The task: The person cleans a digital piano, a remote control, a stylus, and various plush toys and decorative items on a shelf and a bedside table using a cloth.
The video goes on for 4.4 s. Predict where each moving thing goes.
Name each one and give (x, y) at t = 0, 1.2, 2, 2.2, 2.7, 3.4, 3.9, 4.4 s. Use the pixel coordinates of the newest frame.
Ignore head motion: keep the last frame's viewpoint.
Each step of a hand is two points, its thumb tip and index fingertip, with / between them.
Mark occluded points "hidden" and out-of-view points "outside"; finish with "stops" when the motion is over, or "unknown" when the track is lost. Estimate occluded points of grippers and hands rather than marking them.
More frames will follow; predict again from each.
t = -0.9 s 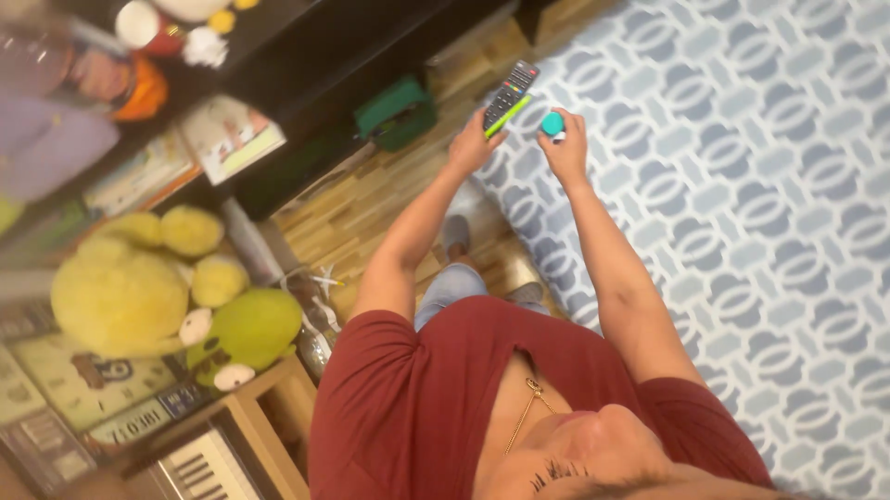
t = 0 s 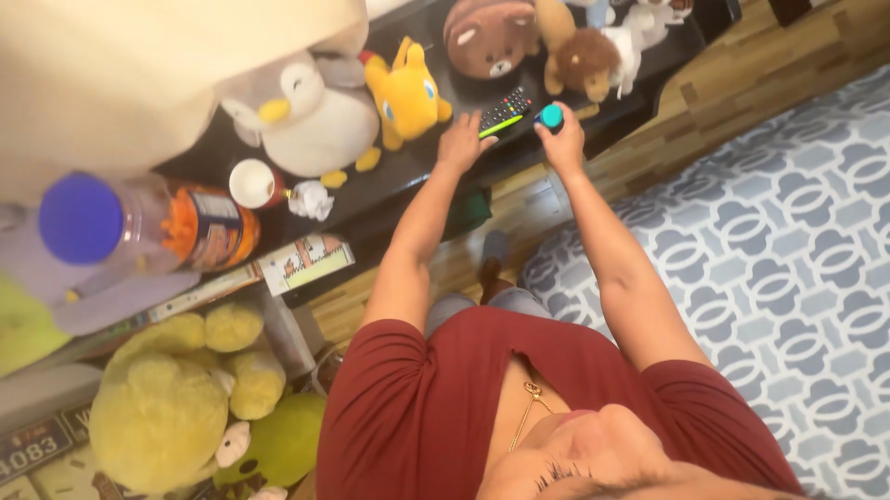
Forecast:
black remote control with green pen: (503, 114) (499, 86) (489, 101) (489, 101) (489, 101) (489, 101) hidden hidden
small bottle with teal cap: (551, 118) (520, 102) (520, 103) (520, 103) (520, 103) (520, 103) hidden hidden
left hand: (494, 141)/(476, 110) (488, 120)/(496, 102) (512, 267)/(533, 257) (529, 292)/(550, 283) (648, 370)/(665, 348) (732, 467)/(763, 452) outside outside
right hand: (537, 126)/(556, 103) (507, 123)/(528, 92) (619, 356)/(647, 352) (650, 433)/(678, 440) outside outside outside outside

